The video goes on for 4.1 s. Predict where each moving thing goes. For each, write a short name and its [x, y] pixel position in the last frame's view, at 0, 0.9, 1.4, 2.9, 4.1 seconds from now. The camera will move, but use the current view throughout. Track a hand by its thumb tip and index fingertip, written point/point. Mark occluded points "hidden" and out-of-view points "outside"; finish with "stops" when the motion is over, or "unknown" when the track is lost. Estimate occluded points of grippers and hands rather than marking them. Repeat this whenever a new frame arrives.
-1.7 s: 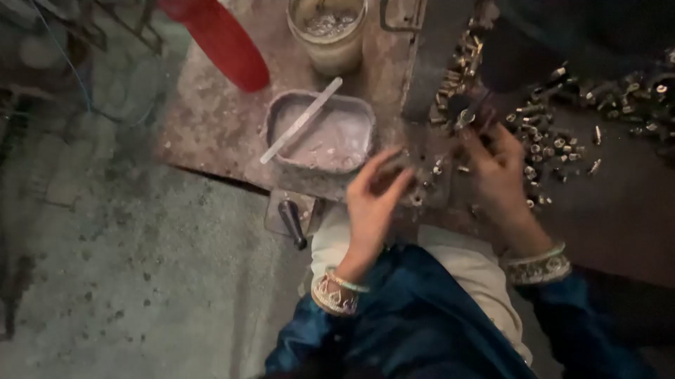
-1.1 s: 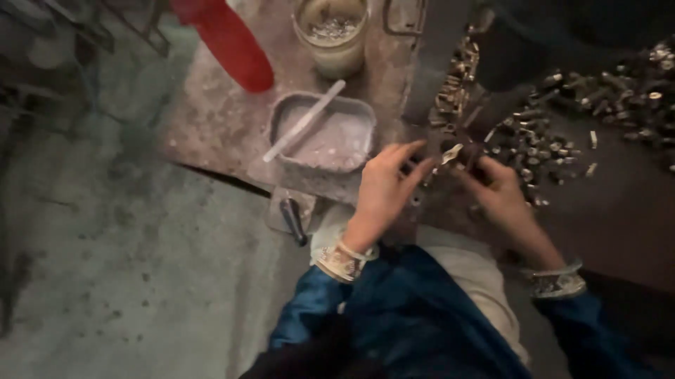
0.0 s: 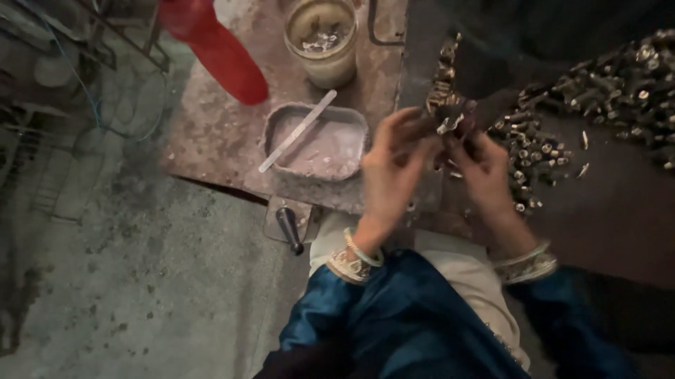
dark maroon clamp tool with shiny metal jaw: [456, 124] [443, 117] [444, 120] [435, 117] [442, 118]
dark metal fitting: hidden [452, 205] hidden [429, 234] [408, 180]
left hand: [435, 141]/[415, 108] [429, 210]/[435, 201] [450, 203]/[457, 183] [431, 223]/[429, 222] [461, 190]/[461, 186]
right hand: [453, 143]/[449, 130] [449, 131]/[436, 132] [448, 134]/[438, 133] [439, 139]/[428, 131] [446, 134]/[435, 126]

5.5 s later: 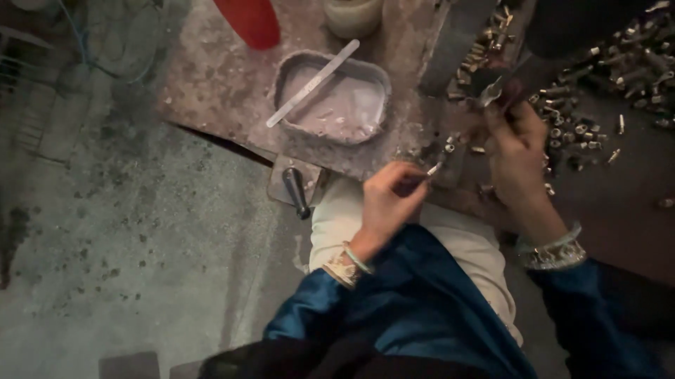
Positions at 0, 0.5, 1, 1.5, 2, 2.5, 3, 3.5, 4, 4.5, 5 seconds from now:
dark maroon clamp tool with shiny metal jaw: [500, 92] [498, 89] [491, 81] [495, 85] [478, 136] [456, 148] [480, 91] [477, 84] [479, 78] [479, 70] [480, 68]
dark metal fitting: [429, 151] [429, 149] [406, 140] [411, 133] [425, 146] [441, 120] [461, 86] hidden hidden hidden hidden
dark metal fitting: hidden hidden hidden hidden hidden hidden hidden hidden hidden [536, 164] [463, 156]
left hand: [424, 184]/[421, 173] [436, 166]/[431, 153] [407, 143]/[406, 135] [422, 145]/[413, 113] [421, 157]/[437, 128] [373, 72]/[364, 43] [467, 109]/[457, 70] [480, 164]/[491, 135] [496, 164]/[510, 147] [505, 181]/[521, 152] [427, 158]/[442, 124]
right hand: [490, 108]/[486, 96] [487, 106]/[484, 93] [479, 100]/[474, 96] [486, 103]/[476, 94] [478, 150]/[470, 146] [462, 174]/[456, 153] [478, 108]/[470, 96] [478, 102]/[464, 98] [480, 97]/[463, 91] [484, 87]/[464, 82] [481, 85]/[464, 78]

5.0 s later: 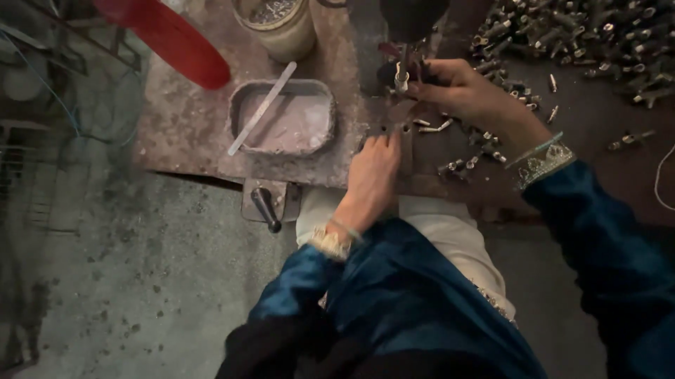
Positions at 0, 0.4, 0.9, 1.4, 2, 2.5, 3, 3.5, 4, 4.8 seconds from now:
dark maroon clamp tool with shiny metal jaw: [408, 76] [407, 80] [425, 93] [432, 93] [428, 90] [426, 81] [417, 75] [407, 86] [418, 97] [407, 151]
dark metal fitting: [406, 157] [375, 160] [375, 160] [375, 160] [375, 160] [380, 140] [378, 148] [372, 157] [368, 85] [375, 84]
small silver pin: [428, 130] [372, 140] [314, 152] [316, 150] [379, 174] hidden hidden hidden hidden hidden
left hand: [388, 164]/[394, 131] [432, 152]/[434, 142] [312, 155]/[315, 149] [311, 149]/[315, 140] [379, 188]/[377, 175] [374, 160]/[378, 125] [379, 154]/[374, 137] [373, 166]/[368, 146] [367, 110]/[340, 73] [307, 86]/[281, 58]
right hand: [411, 90]/[398, 87] [408, 99]/[396, 90] [417, 105]/[410, 95] [428, 109]/[431, 120] [418, 106]/[414, 101] [422, 94]/[419, 87] [411, 91]/[403, 84] [404, 100]/[396, 92] [412, 116]/[402, 104] [427, 174]/[412, 155]

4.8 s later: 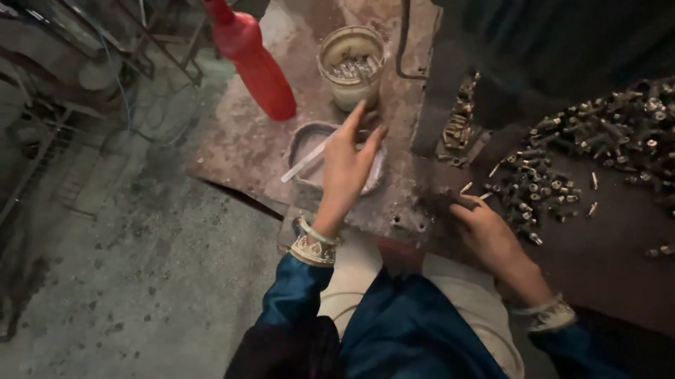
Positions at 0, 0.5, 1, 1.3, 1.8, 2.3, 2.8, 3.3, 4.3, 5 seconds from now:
dark maroon clamp tool with shiny metal jaw: [448, 202] [467, 148] [465, 141] [469, 139] [472, 131] [476, 133] [482, 135] [476, 134] [473, 144] [481, 145]
dark metal fitting: hidden hidden hidden hidden [500, 188] [460, 190] [431, 191] stops
small silver pin: hidden hidden hidden hidden hidden [466, 212] hidden hidden [468, 217] [445, 211]
left hand: [381, 128]/[364, 101] [460, 160]/[448, 131] [487, 197]/[498, 179] [480, 200]/[478, 203] [488, 203]/[494, 185] [442, 204]/[449, 188] [471, 214]/[470, 209] [470, 211]/[471, 199] [449, 231]/[457, 213] [365, 168]/[368, 167]
right hand: [464, 228]/[453, 207] [466, 165]/[460, 153] [467, 157]/[456, 158] [468, 154]/[458, 148] [478, 145]/[464, 139] [481, 148]/[465, 138] [479, 148]/[473, 135] [473, 146]/[466, 136] [471, 157]/[466, 146] [477, 164]/[478, 152]

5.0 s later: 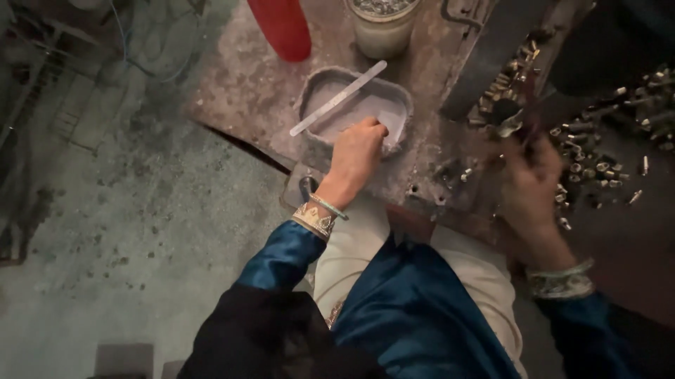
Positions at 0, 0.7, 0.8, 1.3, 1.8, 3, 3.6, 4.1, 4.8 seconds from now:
dark maroon clamp tool with shiny metal jaw: [518, 124] [515, 123] [520, 121] [524, 115] [523, 113] [471, 168] [514, 129] [509, 112] [504, 108]
dark metal fitting: [449, 173] [449, 173] [449, 173] [450, 161] [432, 161] hidden [503, 125] hidden hidden
small silver pin: [463, 194] [439, 184] [443, 185] hidden hidden hidden hidden hidden hidden
left hand: [380, 135]/[384, 134] [428, 192]/[429, 182] [432, 197]/[433, 186] [456, 166]/[445, 149] [441, 173]/[437, 152] [418, 86]/[411, 59] [498, 147]/[505, 112] [457, 165]/[467, 141] [510, 211]/[519, 203]
right hand: [509, 146]/[513, 132] [505, 136]/[502, 127] [511, 131]/[507, 116] [513, 126]/[506, 114] [512, 129]/[506, 118] [481, 188]/[480, 168] [509, 143]/[505, 124] [505, 133]/[496, 119] [506, 123]/[489, 116]

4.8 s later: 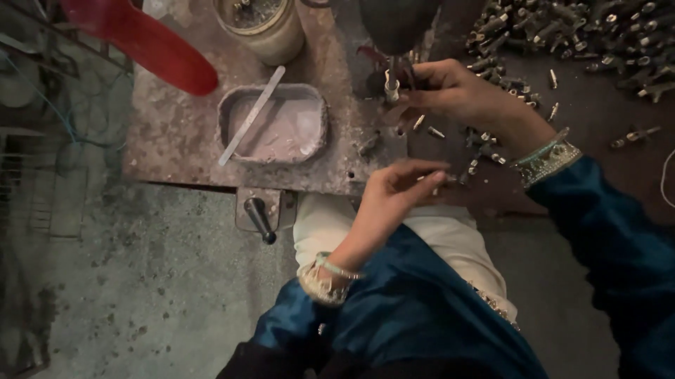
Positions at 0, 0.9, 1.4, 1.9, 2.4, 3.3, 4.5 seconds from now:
dark maroon clamp tool with shiny metal jaw: [399, 84] [407, 86] [419, 97] [426, 90] [421, 87] [417, 88] [431, 99]
dark metal fitting: [449, 179] [378, 156] [378, 156] [378, 156] [378, 156] [375, 147] [347, 101]
small silver pin: [436, 133] [436, 133] [373, 143] [321, 152] [367, 170] hidden hidden
left hand: [437, 180]/[445, 169] [445, 169]/[444, 167] [293, 153]/[293, 145] [306, 152]/[308, 147] [359, 182]/[358, 175] [373, 159]/[372, 143] [353, 126]/[305, 112]
right hand: [405, 97]/[390, 96] [408, 101]/[398, 91] [418, 113]/[415, 99] [428, 108]/[428, 108] [419, 106]/[415, 94] [412, 100]/[406, 91] [417, 110]/[410, 97]

